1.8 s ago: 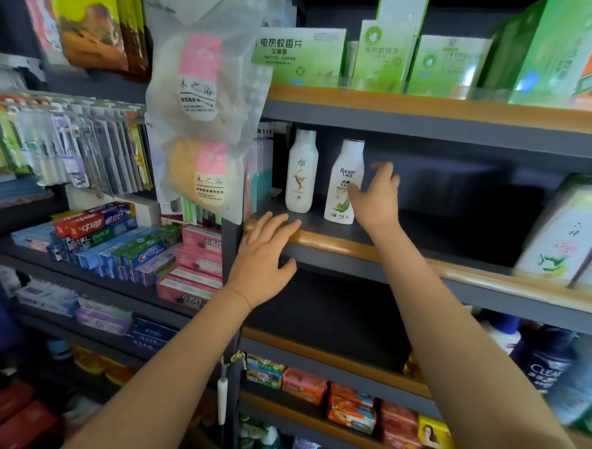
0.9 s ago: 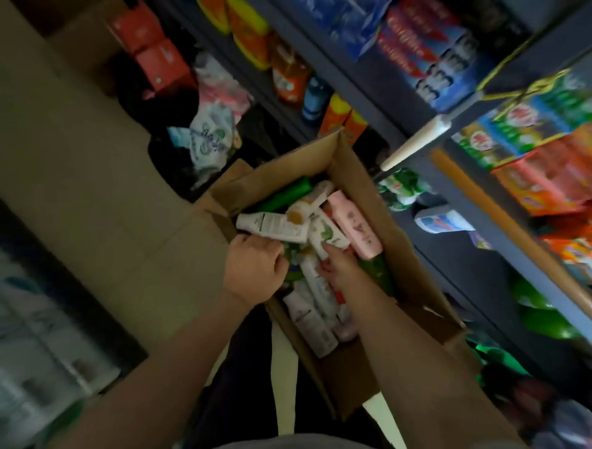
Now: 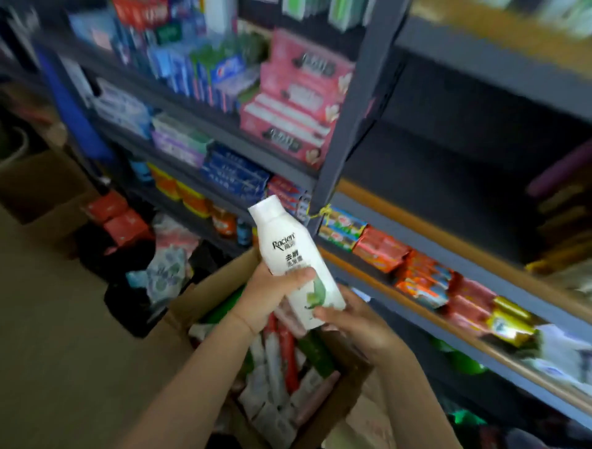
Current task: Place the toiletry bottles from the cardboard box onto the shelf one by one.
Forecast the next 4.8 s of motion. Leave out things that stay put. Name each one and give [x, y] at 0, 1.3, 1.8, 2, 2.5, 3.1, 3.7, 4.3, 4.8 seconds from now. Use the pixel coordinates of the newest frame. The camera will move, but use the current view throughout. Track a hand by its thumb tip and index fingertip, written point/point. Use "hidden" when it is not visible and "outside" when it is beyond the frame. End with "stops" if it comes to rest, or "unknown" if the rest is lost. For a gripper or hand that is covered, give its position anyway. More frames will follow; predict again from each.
large white Rocien bottle with green leaf: [294, 262] [406, 115] [411, 129] stops
white Pantene bottle with gold cap: [275, 368] [275, 368] [275, 368] [275, 368] [274, 355] [277, 309] outside outside outside
left hand: [316, 278]/[310, 260] [364, 202]/[363, 203] [362, 200]/[366, 199] [314, 246]/[318, 230] [239, 342]/[237, 350] [286, 300]/[284, 297] outside outside [583, 55]/outside
right hand: [310, 311]/[310, 289] [389, 139]/[402, 132] [415, 144]/[431, 138] [350, 239]/[343, 255] [265, 378]/[282, 366] [269, 316]/[271, 296] outside outside outside

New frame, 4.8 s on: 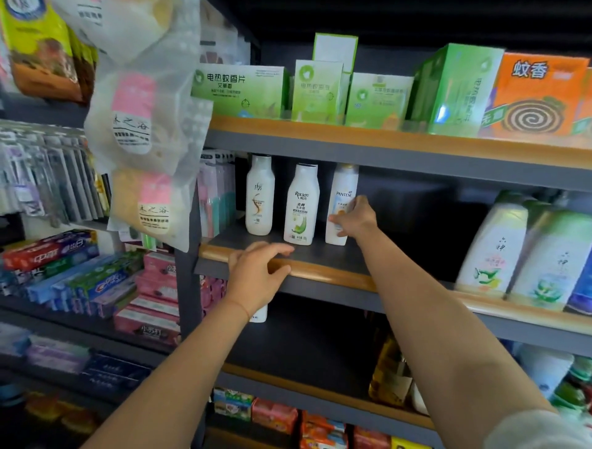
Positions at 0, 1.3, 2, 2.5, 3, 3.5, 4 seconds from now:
small white Rocien bottle with red graphic: hidden outside outside [170, 343] [281, 236] [288, 214] [288, 208]
left hand: [288, 263]/[295, 245] outside outside [201, 307]/[209, 306] [241, 254]/[244, 227] [245, 274]/[250, 234] [247, 274]/[251, 233]
right hand: [331, 219]/[350, 208] outside outside [190, 342]/[193, 323] [275, 254]/[286, 230] [289, 233]/[303, 217] [293, 228]/[312, 217]

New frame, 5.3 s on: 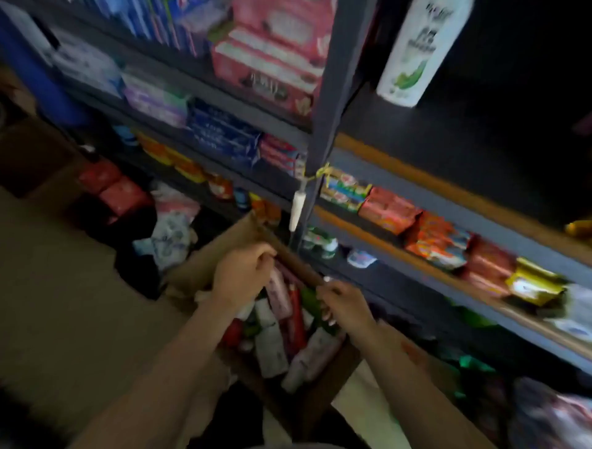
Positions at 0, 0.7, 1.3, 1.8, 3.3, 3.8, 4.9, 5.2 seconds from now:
small white Rocien bottle with green leaf: hidden [216, 298] [206, 266] outside outside outside stops
green shampoo bottle: hidden hidden hidden hidden hidden hidden [239, 311] [243, 288]
left hand: [269, 251]/[273, 254] [211, 337]/[214, 339] [222, 272]/[229, 273] outside outside [363, 128]/[368, 125] [190, 339]/[193, 344] [242, 280]/[245, 289]
right hand: [318, 291]/[321, 305] [228, 306]/[246, 290] [242, 273]/[235, 273] [479, 102]/[432, 111] outside [455, 40]/[457, 87] [238, 316]/[243, 318] [261, 292]/[250, 305]

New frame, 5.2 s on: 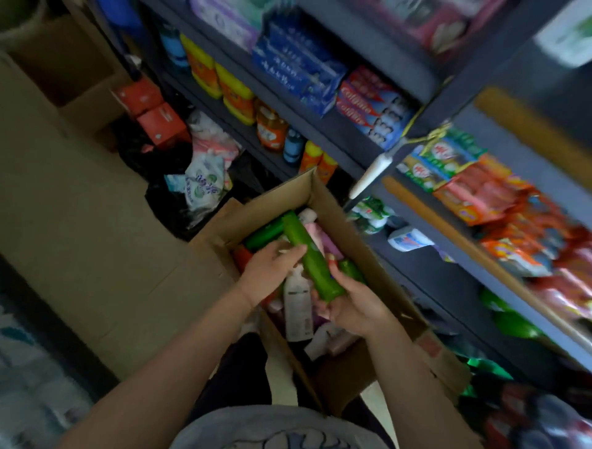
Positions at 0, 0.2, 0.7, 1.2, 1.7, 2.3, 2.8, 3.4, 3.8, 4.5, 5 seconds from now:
green shampoo bottle: [311, 256] [407, 217] hidden hidden hidden hidden hidden hidden hidden hidden hidden
red bottle with gold cap: [242, 257] [242, 257] [242, 257] [242, 257] [242, 257] [242, 257] [242, 257] [242, 257] [242, 267] [395, 187] hidden
left hand: [303, 246]/[303, 256] [413, 207]/[401, 203] unknown
right hand: [325, 263]/[305, 274] [410, 237]/[364, 245] unknown

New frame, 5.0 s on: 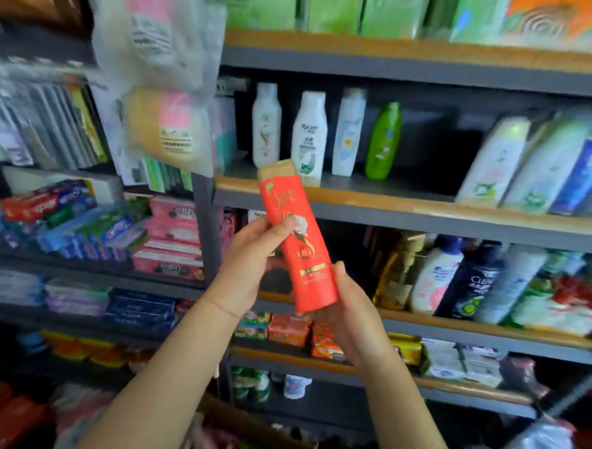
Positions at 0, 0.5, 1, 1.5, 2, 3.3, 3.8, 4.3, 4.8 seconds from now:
red bottle with gold cap: [298, 237] [343, 232] [415, 141] [416, 153] [414, 149] [415, 153] [417, 152] [419, 166] [419, 166]
left hand: [297, 222]/[302, 222] [352, 216]/[354, 212] [413, 153]/[414, 131] [350, 185]/[344, 193] [352, 184]/[344, 193] [350, 185]/[343, 194] [353, 184]/[344, 194] [352, 187]/[347, 187] [195, 415]/[200, 424]
right hand: [331, 256]/[297, 278] [350, 243]/[339, 242] [388, 163]/[413, 158] [398, 151]/[430, 152] [400, 159]/[430, 149] [410, 162]/[419, 157] [395, 155]/[416, 159] [400, 143]/[454, 128] [241, 404]/[244, 418]

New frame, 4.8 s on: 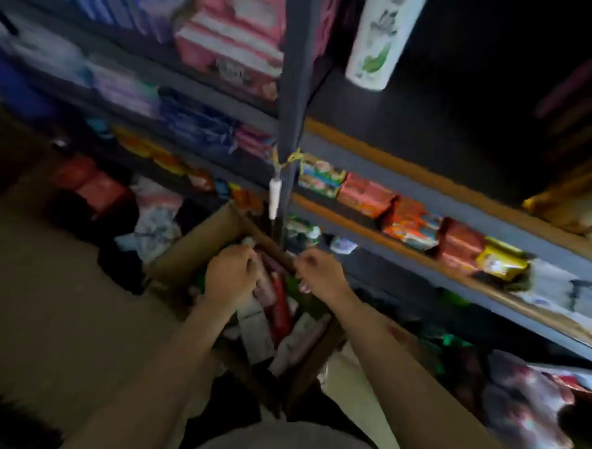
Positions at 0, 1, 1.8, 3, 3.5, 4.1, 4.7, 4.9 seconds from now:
large white Rocien bottle with green leaf: [254, 329] [239, 314] [286, 260] [396, 39] [388, 24] [390, 14] hidden hidden
left hand: [252, 256]/[255, 264] [213, 315]/[213, 321] [288, 179]/[311, 193] [336, 149]/[347, 108] [334, 151]/[346, 111] [335, 154]/[346, 109] [217, 336]/[215, 348] [207, 344]/[206, 351]
right hand: [300, 262]/[301, 277] [233, 333]/[246, 322] [319, 238]/[325, 228] [362, 81]/[381, 68] [356, 82]/[380, 70] [367, 67]/[401, 64] [270, 320]/[269, 323] [285, 353]/[280, 346]

